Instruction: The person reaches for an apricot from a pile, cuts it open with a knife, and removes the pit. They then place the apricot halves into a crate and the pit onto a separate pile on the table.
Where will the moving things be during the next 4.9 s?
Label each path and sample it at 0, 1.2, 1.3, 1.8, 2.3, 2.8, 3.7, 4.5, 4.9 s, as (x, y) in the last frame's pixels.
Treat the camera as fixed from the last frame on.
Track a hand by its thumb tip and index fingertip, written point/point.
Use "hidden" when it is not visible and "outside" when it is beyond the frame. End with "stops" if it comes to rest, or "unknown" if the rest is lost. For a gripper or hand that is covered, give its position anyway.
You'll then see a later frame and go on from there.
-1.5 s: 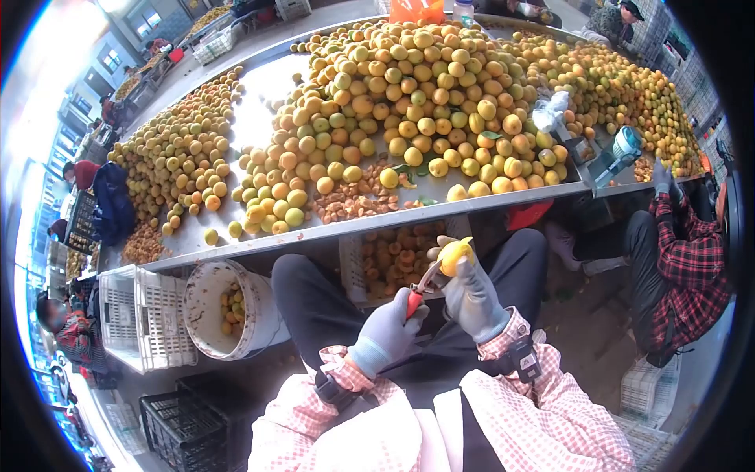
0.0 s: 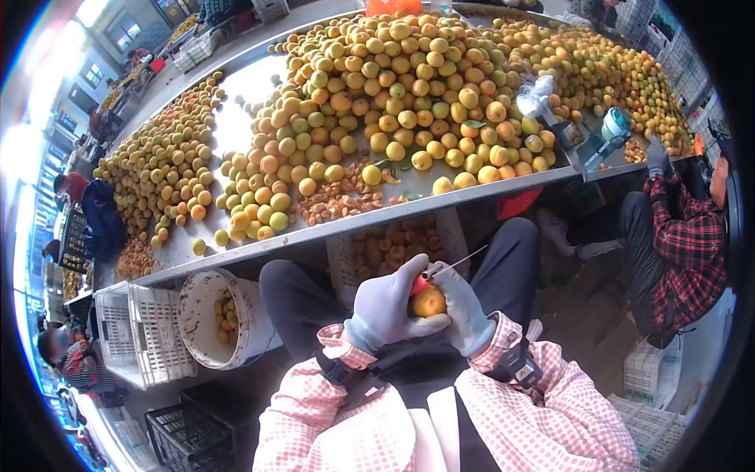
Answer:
red-handled curved knife: (432, 275) (434, 264) (444, 275) (386, 207) (383, 197) stops
orange-yellow apricot: (428, 303) (425, 294) (429, 300) (431, 268) (437, 246) (436, 270) (449, 275) (442, 281) (441, 265)
left hand: (441, 320)/(422, 257) (449, 314)/(426, 252) (450, 315)/(436, 255) (405, 226)/(381, 212) (396, 207)/(370, 170) (445, 290)/(424, 252) (469, 297)/(448, 240) (457, 286)/(436, 268) (432, 251)/(426, 252)
right hand: (433, 269)/(419, 272) (434, 262)/(419, 258) (432, 272)/(416, 271) (444, 239)/(430, 248) (444, 217)/(438, 235) (441, 230)/(419, 240) (457, 236)/(439, 242) (459, 245)/(452, 264) (452, 234)/(439, 246)

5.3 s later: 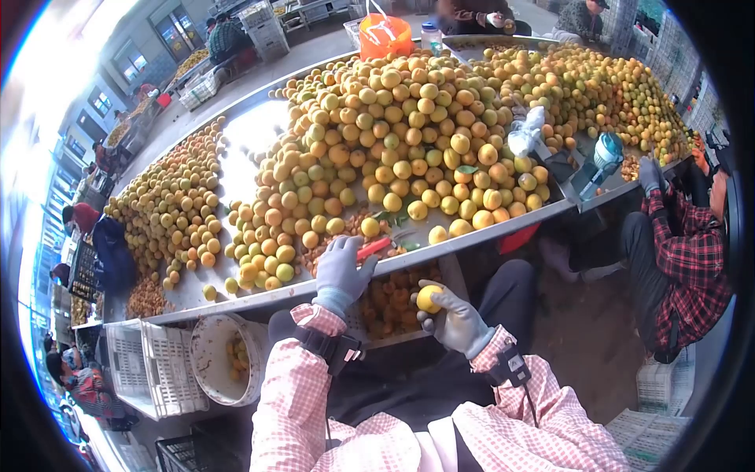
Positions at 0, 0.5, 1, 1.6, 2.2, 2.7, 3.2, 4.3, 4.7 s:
red-handled curved knife: (382, 244) (380, 231) (270, 222) (194, 279) (201, 278) (204, 269) (310, 291) (393, 369) (396, 358)
orange-yellow apricot: (431, 299) (419, 232) (344, 229) (275, 267) hidden hidden hidden hidden hidden
yellow apricot: hidden hidden hidden hidden (262, 273) (270, 254) (342, 279) (411, 342) (406, 338)
left hand: (372, 258)/(360, 241) (367, 248)/(362, 238) (278, 235)/(281, 226) (200, 285)/(208, 269) (206, 282)/(215, 269) (210, 273)/(219, 261) (320, 305)/(310, 290) (403, 384)/(397, 364) (407, 370)/(400, 352)
right hand: (439, 291)/(424, 285) (406, 235)/(410, 215) (342, 214)/(336, 224) (278, 281)/(265, 260) (272, 293)/(253, 280) (270, 239)/(266, 242) (337, 299)/(337, 267) (400, 368)/(395, 332) (397, 358)/(391, 323)

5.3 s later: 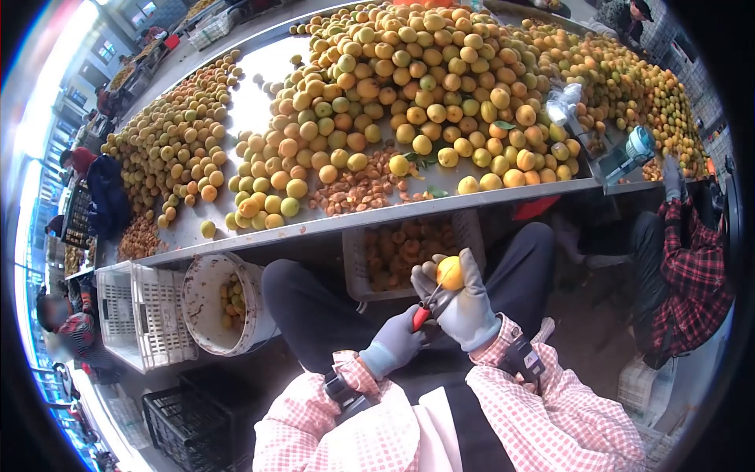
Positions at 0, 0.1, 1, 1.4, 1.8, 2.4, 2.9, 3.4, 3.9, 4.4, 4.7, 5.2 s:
red-handled curved knife: (427, 306) (428, 306) (401, 278) (418, 273) (419, 299) (432, 332) (431, 325) (433, 302) (410, 275) (462, 301) (463, 297) (457, 291)
yellow apricot: (451, 273) (451, 273) (453, 282) (441, 284) (473, 276) (471, 309) (466, 312) (481, 266) (482, 271) (460, 310) (465, 302) (459, 286)
left hand: (428, 329)/(426, 314) (427, 328)/(425, 314) (422, 309)/(419, 289) (437, 306)/(426, 270) (424, 317)/(423, 295) (435, 343)/(435, 319) (436, 339)/(432, 319) (439, 324)/(438, 312) (430, 301)/(424, 285) (464, 334)/(459, 279) (475, 318)/(470, 272) (475, 302)/(457, 241)
right hand: (467, 254)/(438, 259) (467, 253)/(438, 259) (468, 257)/(446, 269) (460, 264)/(441, 262) (467, 304)/(463, 248) (456, 337)/(453, 290) (451, 342)/(450, 295) (511, 259)/(467, 245) (495, 253)/(471, 259) (467, 275)/(447, 283) (457, 287)/(449, 282) (457, 268)/(453, 269)

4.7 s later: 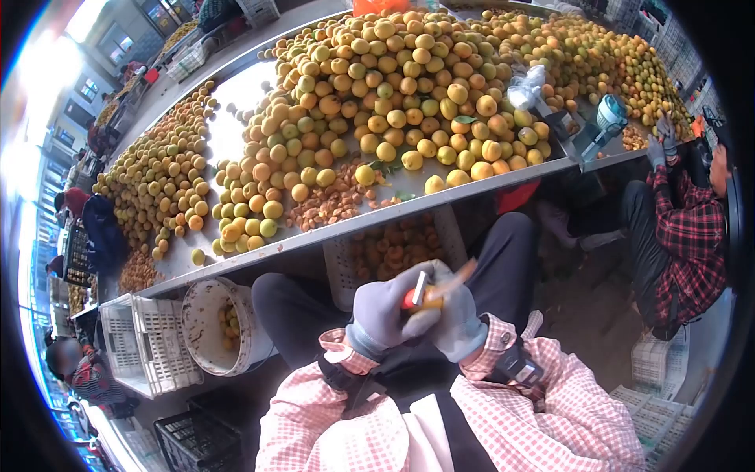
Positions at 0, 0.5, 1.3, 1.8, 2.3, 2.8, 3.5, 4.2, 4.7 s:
red-handled curved knife: (423, 295) (415, 290) (386, 256) (384, 250) (391, 257) (388, 301) (407, 329) (407, 333) (404, 326)
yellow apricot: (428, 300) (419, 285) (421, 275) (410, 281) (411, 281) (421, 295) (432, 306) (428, 306) (423, 305)
left hand: (440, 315)/(428, 269) (435, 298)/(408, 241) (397, 269)/(410, 255) (395, 277)/(395, 253) (402, 285)/(395, 254) (395, 322)/(395, 302) (412, 347)/(403, 345) (411, 352)/(400, 345) (412, 342)/(400, 334)
right hand: (420, 286)/(413, 282) (417, 267)/(416, 269) (431, 240)/(423, 254) (431, 268)/(416, 257) (428, 280)/(414, 258) (432, 317)/(414, 270) (442, 328)/(420, 283) (438, 329)/(415, 288) (415, 322)/(409, 283)

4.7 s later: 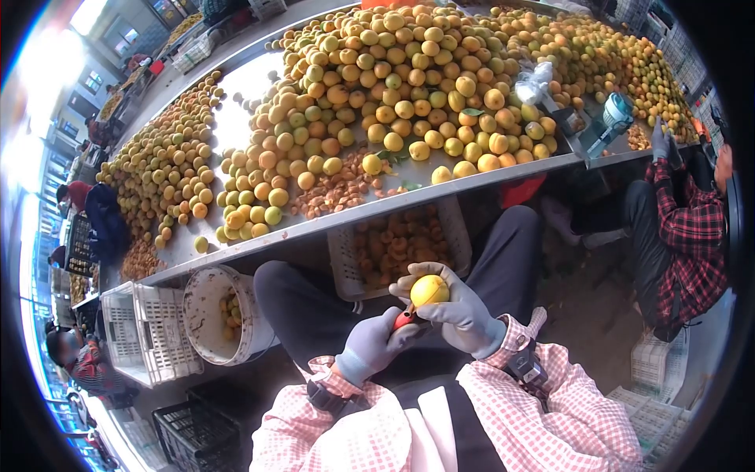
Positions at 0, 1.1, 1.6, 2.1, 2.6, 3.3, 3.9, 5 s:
red-handled curved knife: (409, 315) (418, 278) (407, 277) (414, 295) (362, 290) (281, 298) (209, 357) (252, 274)
yellow apricot: (429, 293) (437, 260) (428, 258) (431, 274) (441, 260) (384, 284) hidden hidden
left hand: (416, 331)/(404, 324) (422, 288)/(410, 257) (403, 282)/(399, 265) (420, 302)/(419, 287) (388, 308)/(382, 287) (307, 307)/(319, 287) (219, 365)/(233, 345) (258, 274)/(274, 263)
right hand: (421, 309)/(416, 270) (415, 268)/(432, 251) (405, 263)/(420, 246) (420, 287)/(425, 248) (452, 240)/(430, 255) (386, 267)/(376, 275) (255, 306)/(256, 313) (216, 221)/(217, 216)

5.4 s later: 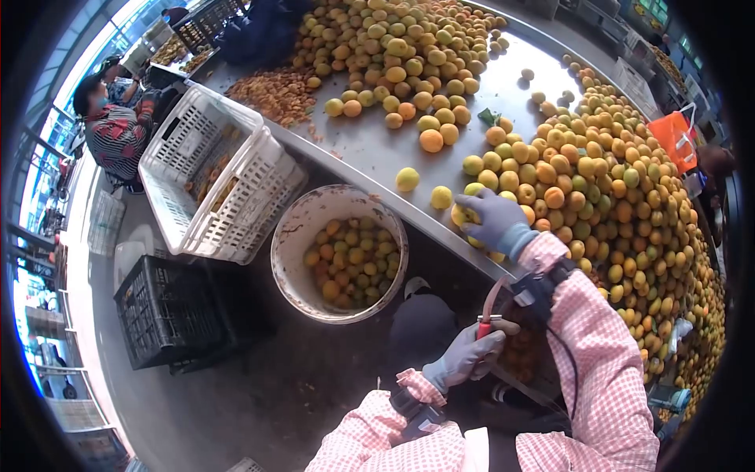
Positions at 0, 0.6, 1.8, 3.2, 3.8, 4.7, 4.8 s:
red-handled curved knife: (485, 321) (494, 324) (528, 321) (562, 436) (555, 445) (565, 445) (563, 444)
small greenish-yellow apricot: hidden hidden hidden (587, 433) (591, 449) (581, 452) (578, 451)
left hand: (499, 332)/(511, 329) (509, 338)/(522, 335) (538, 335)/(543, 332) (547, 455)/(556, 433) (543, 463)/(546, 447) (556, 462)/(549, 455) (554, 459)/(547, 457)
right hand: (468, 226)/(463, 200) (503, 255)/(513, 218) (613, 283)/(615, 262) (574, 445)/(592, 418) (579, 461)/(595, 438) (567, 462)/(583, 442) (564, 461)/(578, 442)

